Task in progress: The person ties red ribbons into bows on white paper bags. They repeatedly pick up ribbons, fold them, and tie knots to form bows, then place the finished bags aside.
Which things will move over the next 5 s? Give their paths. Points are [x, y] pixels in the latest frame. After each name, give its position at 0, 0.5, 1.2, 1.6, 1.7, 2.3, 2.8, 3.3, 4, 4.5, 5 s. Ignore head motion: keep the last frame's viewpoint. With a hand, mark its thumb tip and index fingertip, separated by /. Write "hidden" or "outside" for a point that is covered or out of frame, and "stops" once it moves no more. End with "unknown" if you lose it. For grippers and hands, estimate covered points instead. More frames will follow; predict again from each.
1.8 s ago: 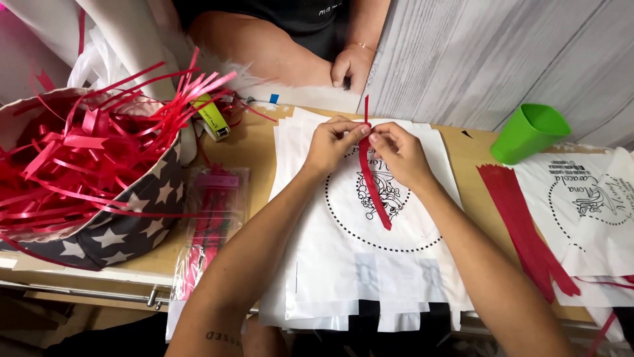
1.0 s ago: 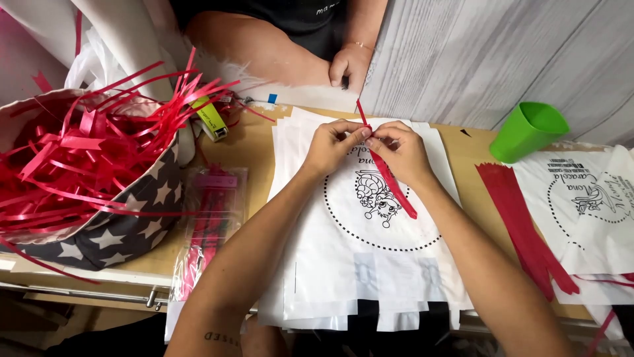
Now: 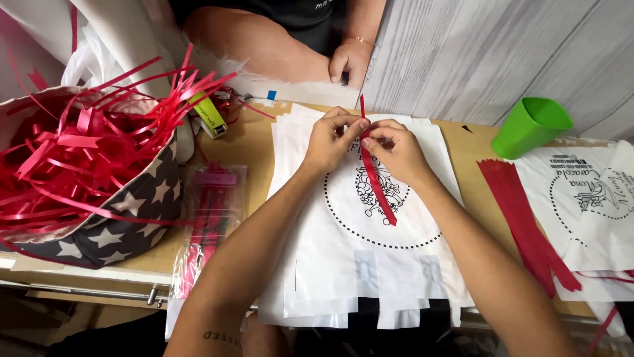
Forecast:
red pull-bow ribbon: [371, 169] [369, 168] [355, 170] [362, 170] [362, 169] [382, 172] [388, 163] [383, 152] [384, 149] [374, 151] [370, 118]
left hand: [366, 120]/[367, 120] [370, 122]/[369, 115] [377, 137]/[378, 137] [382, 142]/[382, 144] [382, 144]/[382, 145] [393, 163]/[393, 164] [390, 157]/[390, 157] [383, 145]/[382, 145] [382, 146]/[380, 145] [371, 124]/[372, 122] [344, 100]/[345, 97]
right hand: [362, 140]/[365, 137] [363, 138]/[365, 138] [382, 122]/[382, 123] [400, 109]/[399, 111] [404, 105]/[398, 109] [433, 93]/[432, 94] [453, 82]/[439, 84] [388, 120]/[393, 107] [382, 125]/[382, 126] [375, 135]/[374, 137] [380, 126]/[379, 123]

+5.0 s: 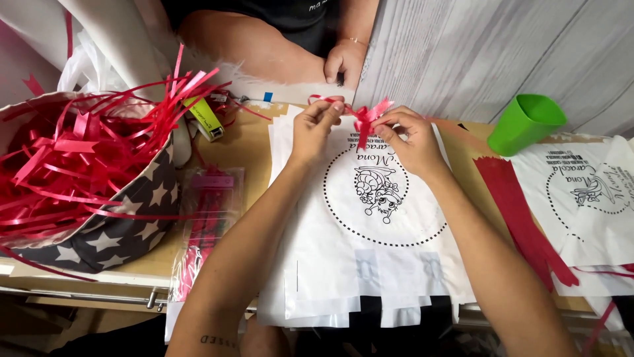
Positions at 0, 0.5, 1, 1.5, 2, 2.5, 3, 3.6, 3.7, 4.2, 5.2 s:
red pull-bow ribbon: [366, 119] [367, 121] [362, 148] [367, 147] [371, 147] [378, 149] [370, 140] [375, 135] [377, 133] [373, 134] [374, 144]
left hand: [340, 101]/[340, 99] [351, 109]/[347, 107] [364, 127]/[360, 123] [374, 130]/[366, 128] [378, 144]/[374, 129] [372, 138]/[369, 130] [367, 127]/[363, 122] [371, 133]/[372, 122] [374, 136]/[373, 124] [360, 122]/[358, 114] [370, 133]/[366, 132]
right hand: [375, 127]/[375, 124] [377, 126]/[377, 122] [370, 139]/[370, 133] [371, 135]/[376, 130] [371, 131]/[375, 126] [370, 126]/[375, 125] [369, 135]/[371, 128] [374, 129]/[377, 121] [374, 130]/[377, 122] [377, 128]/[379, 124] [380, 135]/[379, 132]

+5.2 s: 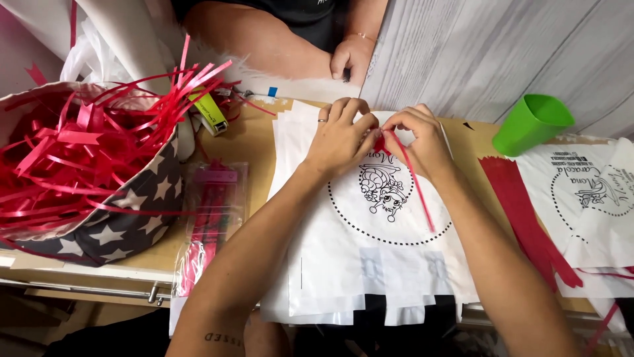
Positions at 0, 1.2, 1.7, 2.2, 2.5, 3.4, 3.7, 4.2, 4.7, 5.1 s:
red pull-bow ribbon: [379, 142] [361, 140] [365, 138] [372, 140] [373, 141] [370, 150] [364, 158] [369, 154] [375, 151] [376, 147]
left hand: [376, 131]/[371, 129] [361, 105]/[356, 129] [369, 113]/[370, 124] [379, 119]/[381, 127] [384, 131]/[382, 128] [377, 130]/[379, 140] [372, 139]/[371, 150] [375, 139]/[373, 151] [377, 141]/[375, 145] [376, 139]/[374, 142]
right hand: [385, 133]/[385, 130] [372, 137]/[372, 132] [378, 145]/[382, 141] [377, 130]/[382, 129] [380, 124]/[386, 121] [375, 137]/[383, 101] [370, 149]/[380, 97] [386, 123]/[380, 117] [384, 124]/[387, 119] [380, 126]/[380, 125]

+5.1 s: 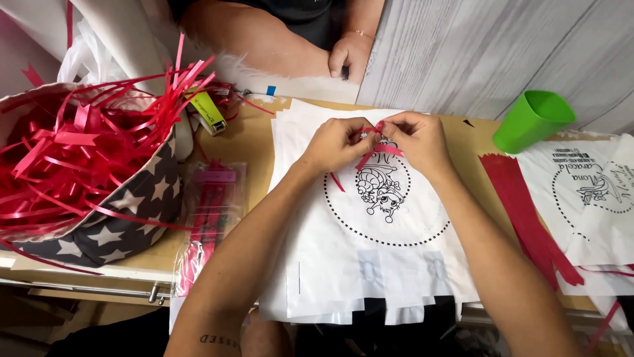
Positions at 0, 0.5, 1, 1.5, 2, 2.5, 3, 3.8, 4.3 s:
red pull-bow ribbon: [375, 145] [372, 135] [369, 133] [368, 137] [373, 132] [374, 131] [372, 127] [383, 119] [380, 109]
left hand: [375, 137]/[373, 140] [372, 129]/[372, 134] [372, 124]/[373, 127] [373, 124]/[373, 128] [364, 128]/[367, 129] [361, 125]/[363, 123] [358, 125]/[360, 121] [367, 116]/[364, 118] [356, 106]/[357, 108]
right hand: [379, 124]/[379, 123] [374, 137]/[374, 123] [379, 129]/[377, 124] [372, 132]/[376, 126] [380, 124]/[378, 121] [373, 134]/[379, 138] [381, 124]/[379, 121] [408, 104]/[404, 109] [415, 98]/[413, 100]

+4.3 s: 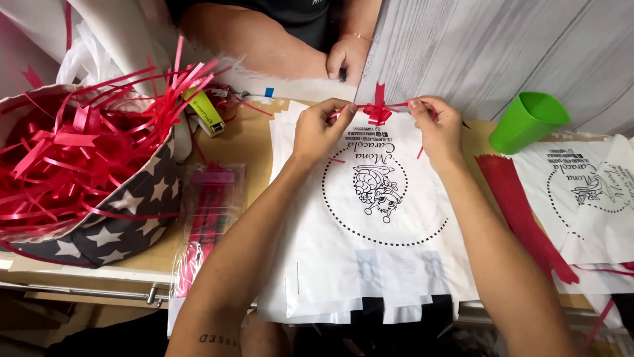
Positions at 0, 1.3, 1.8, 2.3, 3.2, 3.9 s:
red pull-bow ribbon: [377, 111] [370, 110] [351, 117] [350, 115] [349, 115] [317, 102]
left hand: [354, 108]/[355, 110] [341, 106]/[344, 115] [328, 102]/[335, 114] [325, 107]/[331, 115] [334, 107]/[322, 118] [324, 81]/[306, 90]
right hand: [412, 100]/[411, 102] [416, 103]/[414, 107] [389, 121]/[388, 128] [391, 122]/[388, 128] [389, 120]/[387, 125] [412, 94]/[396, 113]

